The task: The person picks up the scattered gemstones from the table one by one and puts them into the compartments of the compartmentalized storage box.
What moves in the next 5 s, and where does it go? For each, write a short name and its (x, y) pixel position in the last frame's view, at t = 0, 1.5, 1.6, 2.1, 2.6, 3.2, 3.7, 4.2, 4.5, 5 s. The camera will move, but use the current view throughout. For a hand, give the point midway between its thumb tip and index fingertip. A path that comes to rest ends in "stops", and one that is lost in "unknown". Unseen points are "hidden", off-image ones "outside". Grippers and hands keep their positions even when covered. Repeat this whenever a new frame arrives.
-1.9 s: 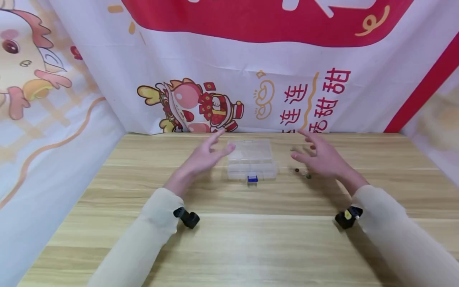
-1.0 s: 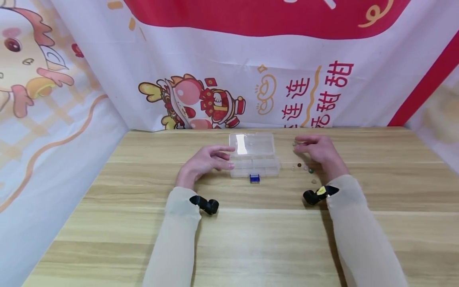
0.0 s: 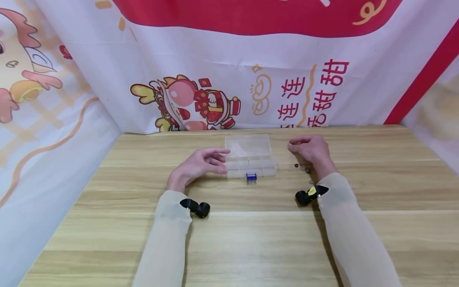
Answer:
olive-gray gemstone: (290, 146) (290, 146) (291, 146) (293, 144) (293, 142) (284, 138) (277, 139) (271, 146) (271, 148) (273, 149)
right hand: (285, 144) (288, 145) (288, 145) (289, 143) (288, 142) (280, 138) (273, 138) (266, 146) (267, 149) (270, 149)

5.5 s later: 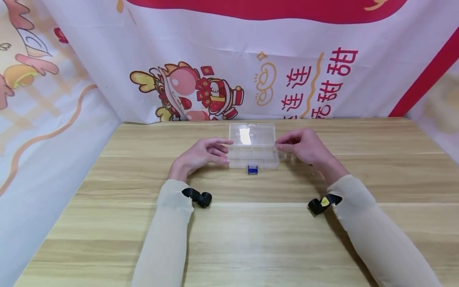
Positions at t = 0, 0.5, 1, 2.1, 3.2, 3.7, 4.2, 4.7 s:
right hand: (273, 144) (272, 149) (272, 149) (271, 150) (289, 150) (289, 156) stops

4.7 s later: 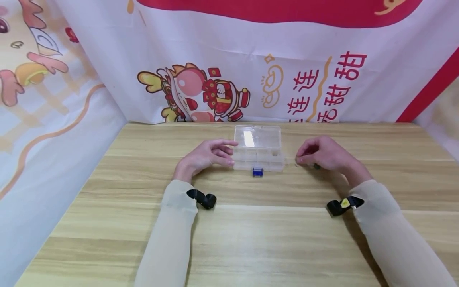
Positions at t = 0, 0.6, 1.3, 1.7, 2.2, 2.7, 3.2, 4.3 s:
clear gemstone: (296, 161) (293, 149) (289, 147) (283, 148) (278, 148) (275, 149) (272, 152) (269, 153)
right hand: (292, 159) (290, 150) (286, 147) (281, 147) (274, 149) (271, 149) (270, 151) (266, 154)

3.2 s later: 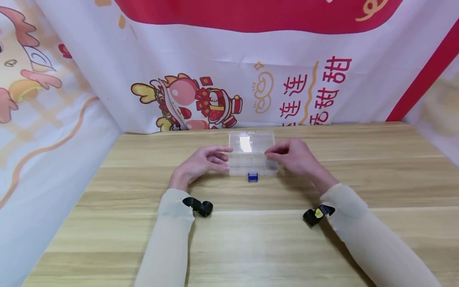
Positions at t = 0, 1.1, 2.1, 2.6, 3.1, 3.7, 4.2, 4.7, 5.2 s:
right hand: (263, 155) (260, 158) (270, 152) (284, 153) (294, 156) (295, 160) stops

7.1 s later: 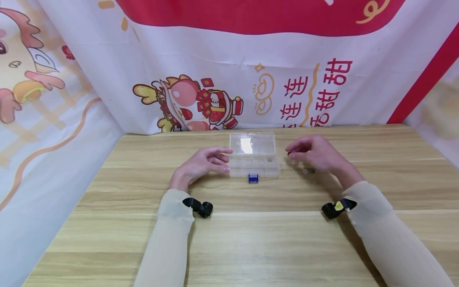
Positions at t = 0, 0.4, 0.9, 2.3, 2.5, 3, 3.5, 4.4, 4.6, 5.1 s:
dark red gemstone: (288, 153) (283, 153) (278, 153) (269, 153) (268, 153) (264, 155) (258, 155) (250, 157) (250, 158) (249, 161)
right hand: (284, 153) (280, 153) (275, 154) (266, 153) (265, 153) (260, 155) (254, 156) (247, 158) (248, 159) (259, 152)

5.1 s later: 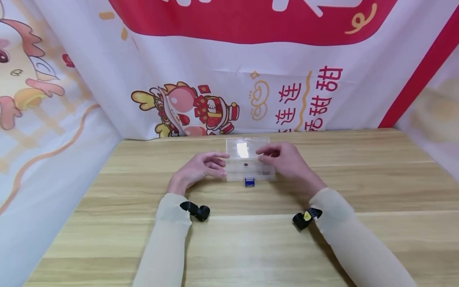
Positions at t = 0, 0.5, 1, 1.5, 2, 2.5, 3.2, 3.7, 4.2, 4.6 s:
pale translucent gemstone: hidden hidden (287, 172) (287, 172) (286, 173) (286, 169) (279, 163) (279, 161) (277, 159) (276, 159)
right hand: (255, 156) (278, 156) (283, 169) (281, 173) (283, 173) (282, 168) (277, 162) (276, 160) (274, 159) (272, 159)

